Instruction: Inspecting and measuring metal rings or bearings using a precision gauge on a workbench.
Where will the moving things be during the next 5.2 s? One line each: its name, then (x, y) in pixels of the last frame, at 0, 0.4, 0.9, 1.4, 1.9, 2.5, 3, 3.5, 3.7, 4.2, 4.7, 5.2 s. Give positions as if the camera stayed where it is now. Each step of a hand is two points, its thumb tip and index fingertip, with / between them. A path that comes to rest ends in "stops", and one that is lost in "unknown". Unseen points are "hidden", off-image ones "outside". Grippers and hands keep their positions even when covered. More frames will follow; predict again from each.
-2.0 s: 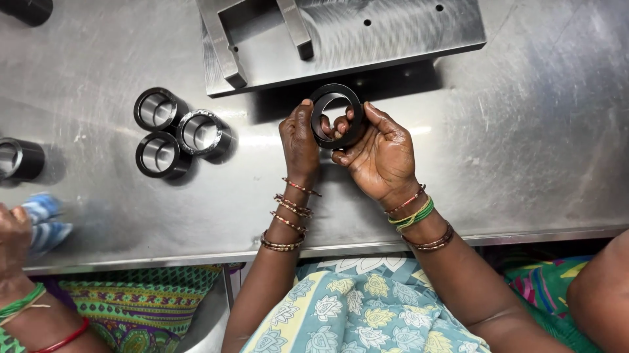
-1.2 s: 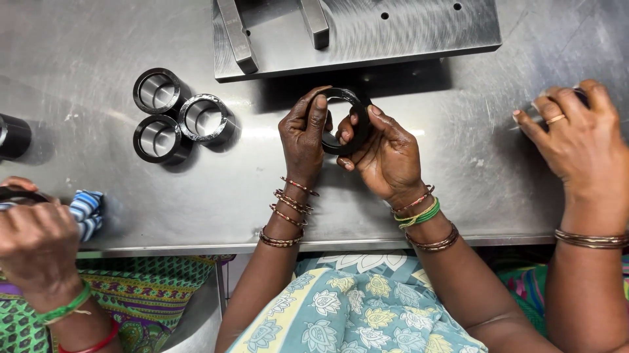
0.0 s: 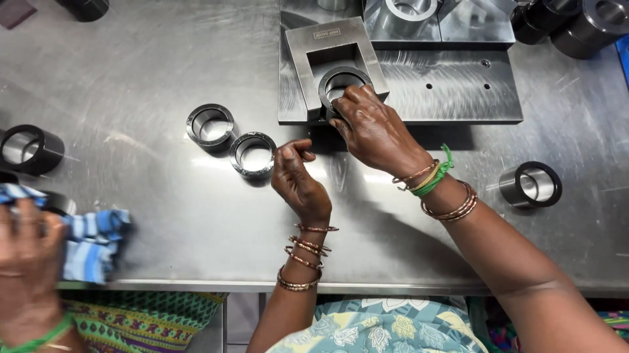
black metal ring: (345, 92) (341, 77) (334, 75) (344, 83) (296, 202) (212, 198) (213, 193) (209, 188) (211, 186) (207, 188) stops
black metal ring: (532, 185) (532, 185) (532, 185) (536, 188) (508, 197) (482, 170) (454, 181) (469, 50) (474, 35) outside (468, 5) (339, 131)
left hand: (287, 150)/(309, 145) (291, 154)/(321, 151) (368, 109)/(354, 101) (385, 102)/(357, 89) (329, 211)/(310, 220) (250, 199)/(227, 197) (247, 196)/(228, 194) (244, 188)/(226, 189) (246, 185)/(227, 187) (243, 186)/(221, 189) (243, 185)/(224, 188) (242, 191)/(224, 191)
right hand: (334, 126)/(338, 109) (325, 110)/(332, 96) (381, 145)/(378, 113) (496, 196)/(518, 188) (481, 207)/(497, 204) (470, 181)/(482, 174) (455, 187)/(470, 190) (440, 74)/(461, 55) (442, 59)/(462, 42) (445, 12)/outside (436, 29)/(454, 16) (350, 158)/(356, 139)

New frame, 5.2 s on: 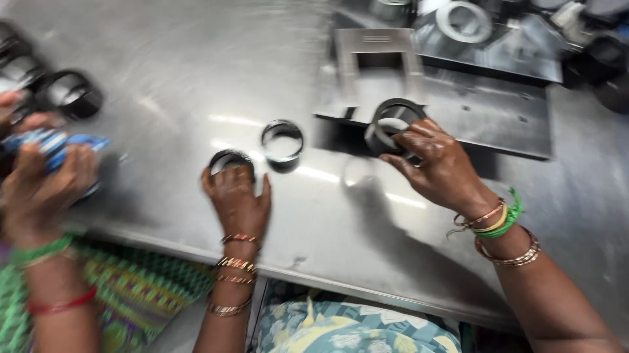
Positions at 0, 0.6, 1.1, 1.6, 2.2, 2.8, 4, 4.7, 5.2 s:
black metal ring: (232, 169) (216, 186) (211, 193) (211, 196) (211, 196) (230, 184) (199, 134) (151, 110) (242, 119)
black metal ring: (397, 127) (385, 100) (388, 95) (387, 90) (386, 161) (304, 186) (268, 121) (214, 83) (287, 89)
black metal ring: (282, 143) (282, 143) (282, 143) (282, 143) (282, 143) (282, 143) (231, 94) (175, 64) (263, 77)
left hand: (265, 174)/(247, 170) (270, 184)/(256, 179) (269, 184)/(257, 182) (269, 184)/(257, 181) (271, 185)/(258, 181) (292, 183)/(252, 169) (251, 116)/(231, 106) (199, 79)/(178, 75) (382, 90)/(380, 92)
right hand: (385, 160)/(395, 142) (378, 125)/(394, 112) (386, 118)/(400, 104) (390, 117)/(400, 111) (392, 180)/(397, 165) (323, 216)/(314, 197) (405, 219)/(403, 212) (413, 202)/(413, 199) (414, 185)/(415, 183)

